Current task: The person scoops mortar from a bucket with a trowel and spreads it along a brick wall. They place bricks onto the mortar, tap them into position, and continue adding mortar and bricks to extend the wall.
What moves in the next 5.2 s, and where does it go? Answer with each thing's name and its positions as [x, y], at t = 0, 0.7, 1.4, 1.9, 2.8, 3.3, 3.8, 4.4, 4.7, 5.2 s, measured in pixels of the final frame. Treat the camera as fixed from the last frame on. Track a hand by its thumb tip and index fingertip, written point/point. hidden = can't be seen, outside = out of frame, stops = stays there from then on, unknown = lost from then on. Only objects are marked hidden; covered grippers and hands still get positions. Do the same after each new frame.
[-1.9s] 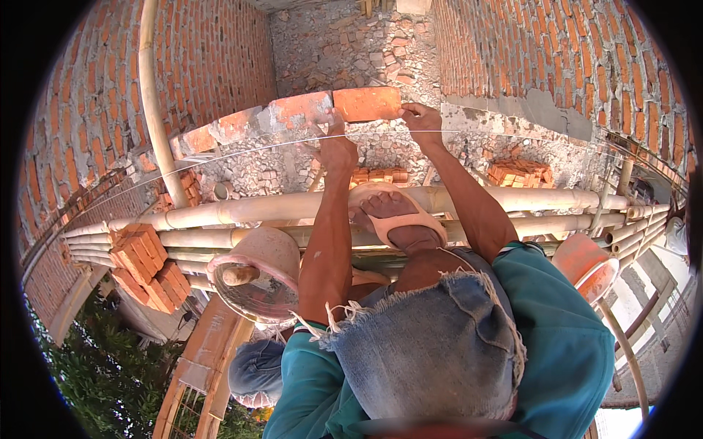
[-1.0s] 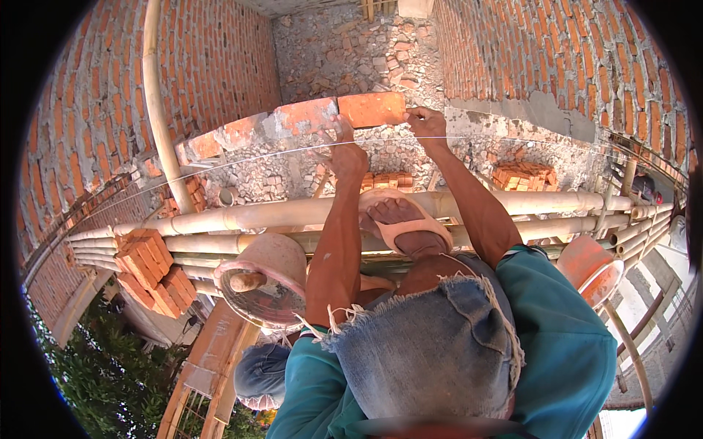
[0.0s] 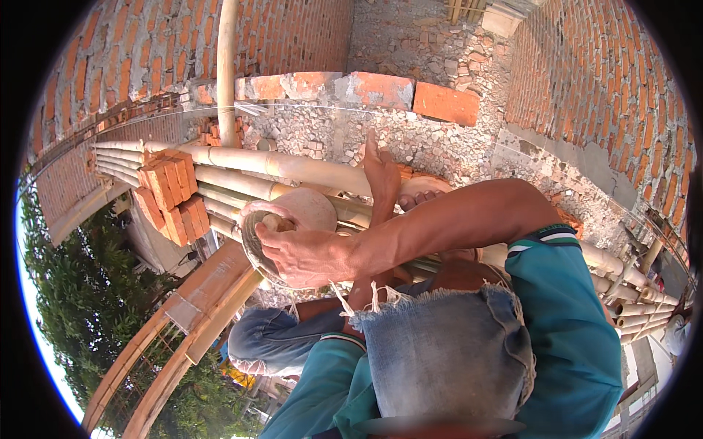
steel trowel with wooden handle: [275, 225] [292, 226] [482, 39] [492, 89] [450, 75] [442, 85] [544, 42] [523, 180] [525, 175] [477, 82]
left hand: [383, 151]/[373, 131] [391, 150]/[379, 132] [432, 138]/[416, 118] [463, 150]/[445, 113] [462, 153]/[444, 114] [461, 168]/[451, 132] [357, 270]/[361, 231] [237, 285]/[225, 263] [241, 273]/[228, 247] [283, 277]/[274, 235]
right hand: [298, 260]/[283, 246] [322, 255]/[310, 236] [517, 104]/[526, 92] [519, 101]/[519, 104] [480, 81]/[485, 79] [477, 115]/[482, 104] [527, 144]/[535, 136] [520, 223]/[523, 213] [518, 218]/[519, 212] [480, 128]/[490, 116]

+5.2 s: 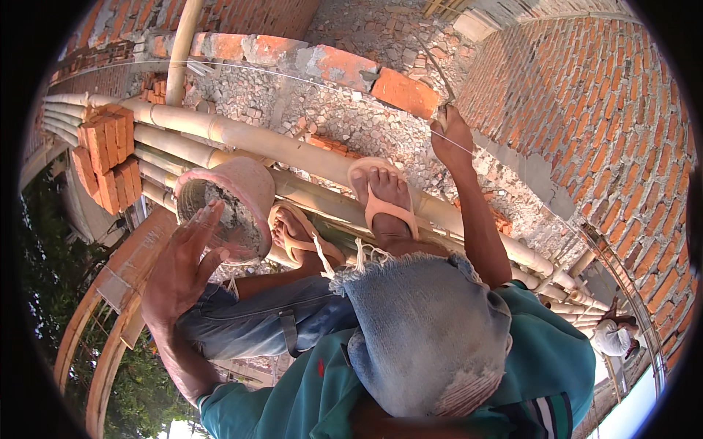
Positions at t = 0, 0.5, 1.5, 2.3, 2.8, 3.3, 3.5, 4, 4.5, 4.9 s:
steel trowel with wooden handle: [442, 79] [420, 85] [357, 78] [377, 94] [377, 111] [405, 133] [434, 152] [411, 129] [351, 106] [407, 80]
left hand: [222, 253]/[214, 207] [220, 258]/[215, 211] [210, 250]/[199, 203] [205, 255]/[194, 214] [203, 263]/[191, 221] [205, 270]/[193, 227] [208, 273]/[196, 227] [218, 286]/[201, 243] [209, 286]/[194, 242] [191, 267]/[179, 231]
right hand: [434, 121]/[446, 112] [430, 129]/[438, 113] [372, 107]/[367, 120] [391, 104]/[385, 125] [386, 112]/[385, 136] [429, 161]/[441, 162] [452, 169]/[461, 173] [425, 147]/[434, 155] [384, 137]/[395, 131] [430, 123]/[440, 114]

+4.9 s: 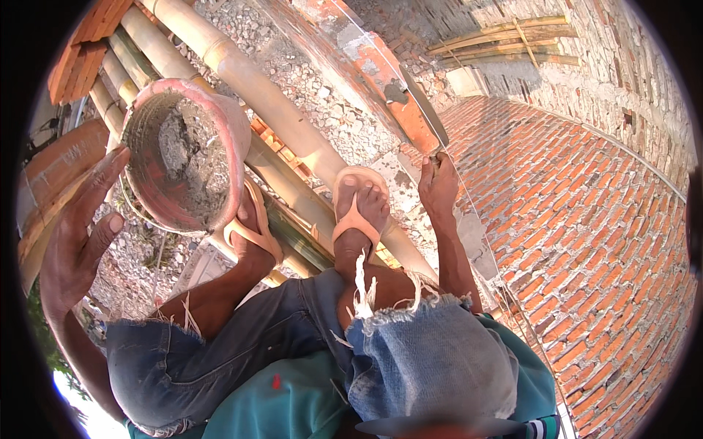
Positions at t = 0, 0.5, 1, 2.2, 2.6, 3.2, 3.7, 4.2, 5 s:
steel trowel with wooden handle: [426, 110] [420, 100] [429, 103] [415, 116] [428, 138] [414, 136] [412, 140] [415, 138] [409, 131]
left hand: [123, 221]/[121, 159] [156, 245]/[150, 193] [334, 238]/[340, 196] [396, 113]/[393, 116] [374, 101]/[367, 93] [381, 97]/[381, 90] [382, 92]/[380, 83] [396, 92]/[388, 76] [366, 122]/[360, 113]
right hand: [426, 158]/[437, 154] [419, 144]/[431, 142] [418, 150]/[428, 147] [412, 149]/[421, 146] [428, 178]/[424, 181] [415, 179]/[420, 182] [412, 177]/[415, 182] [414, 175]/[416, 184] [409, 169]/[407, 180]

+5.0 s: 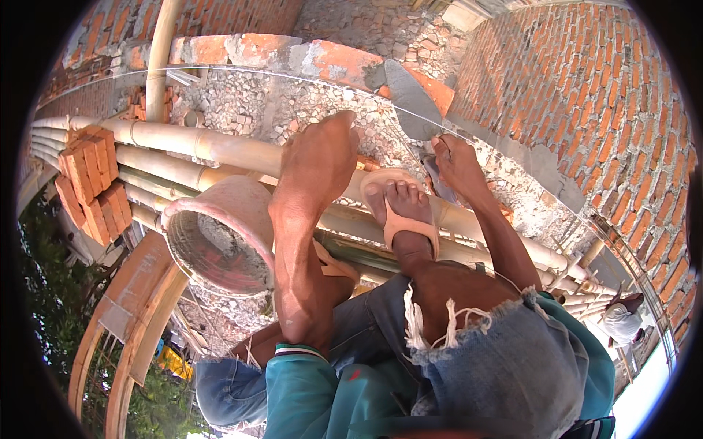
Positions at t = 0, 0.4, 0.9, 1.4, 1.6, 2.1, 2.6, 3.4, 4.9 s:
steel trowel with wooden handle: [414, 105] [408, 112] [418, 139] [212, 192] [216, 202] [222, 202] [256, 226] [274, 224] [265, 180]
pink plastic mortar bucket: [223, 236] [223, 236] [223, 236] [228, 218] [219, 229] [223, 233] [236, 230] [262, 224] [270, 222]
left hand: [350, 133]/[346, 125] [256, 227]/[256, 177] [144, 250]/[154, 243] [174, 222]/[194, 211] [166, 223]/[187, 210] [168, 225]/[186, 207] [183, 260]/[194, 235] [188, 274]/[190, 246] [186, 275]/[184, 238]
right hand: [434, 143]/[440, 153] [439, 144]/[447, 149] [460, 174]/[464, 171] [271, 168]/[244, 159] [254, 178]/[235, 173] [263, 172]/[250, 169] [314, 208]/[308, 191] [334, 236]/[329, 217] [324, 203]/[326, 183]

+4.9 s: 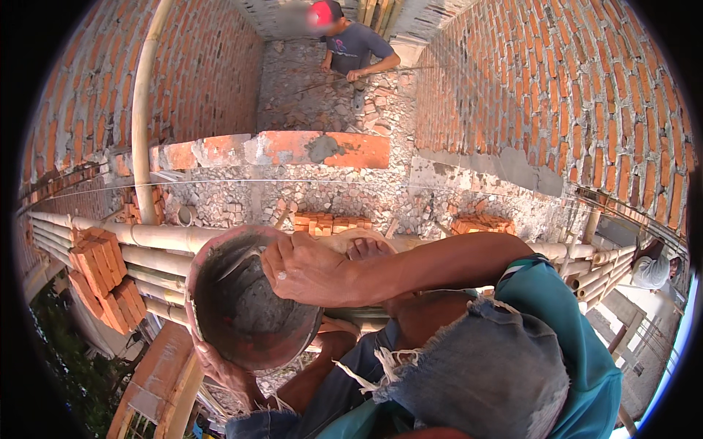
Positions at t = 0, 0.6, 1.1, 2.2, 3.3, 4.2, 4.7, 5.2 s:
steel trowel with wooden handle: [244, 263] [266, 282] [259, 237] [229, 265] [260, 240] [231, 247] [254, 251] [247, 285]
left hand: [197, 347]/[192, 319] [201, 337]/[199, 304] [213, 333]/[211, 307] [205, 345]/[205, 322] [215, 335]/[209, 311] [207, 334]/[199, 308] [205, 330]/[192, 309] [204, 338]/[203, 311]
right hand: [296, 272]/[293, 256] [321, 271]/[297, 259] [306, 236]/[288, 224] [274, 256]/[255, 244] [287, 224]/[286, 215] [260, 231]/[239, 227] [267, 225]/[254, 230] [262, 254]/[233, 257]

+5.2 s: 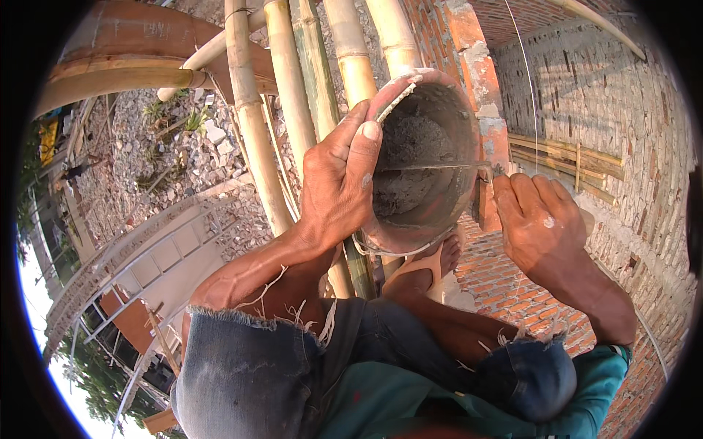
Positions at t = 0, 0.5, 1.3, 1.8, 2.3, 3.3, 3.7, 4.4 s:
steel trowel with wooden handle: [437, 167] [461, 188] [441, 152] [408, 169] [437, 155] [409, 127] [411, 93] [388, 149]
pink plastic mortar bucket: [415, 162] [419, 175] [422, 173] [413, 167] [417, 169] [389, 107] [393, 91] [408, 115]
left hand: [377, 119]/[383, 100] [380, 150]/[380, 120] [371, 129]/[387, 105] [348, 121]/[367, 98] [367, 125]/[382, 98] [316, 65]/[321, 55] [327, 25]/[334, 21] [384, 48]/[382, 39]
right hand: [508, 205]/[501, 172] [494, 213]/[498, 211] [492, 215]/[495, 199] [480, 210]/[475, 191] [499, 198]/[499, 176] [474, 199]/[474, 186] [461, 158]/[461, 127] [442, 185]/[450, 188]

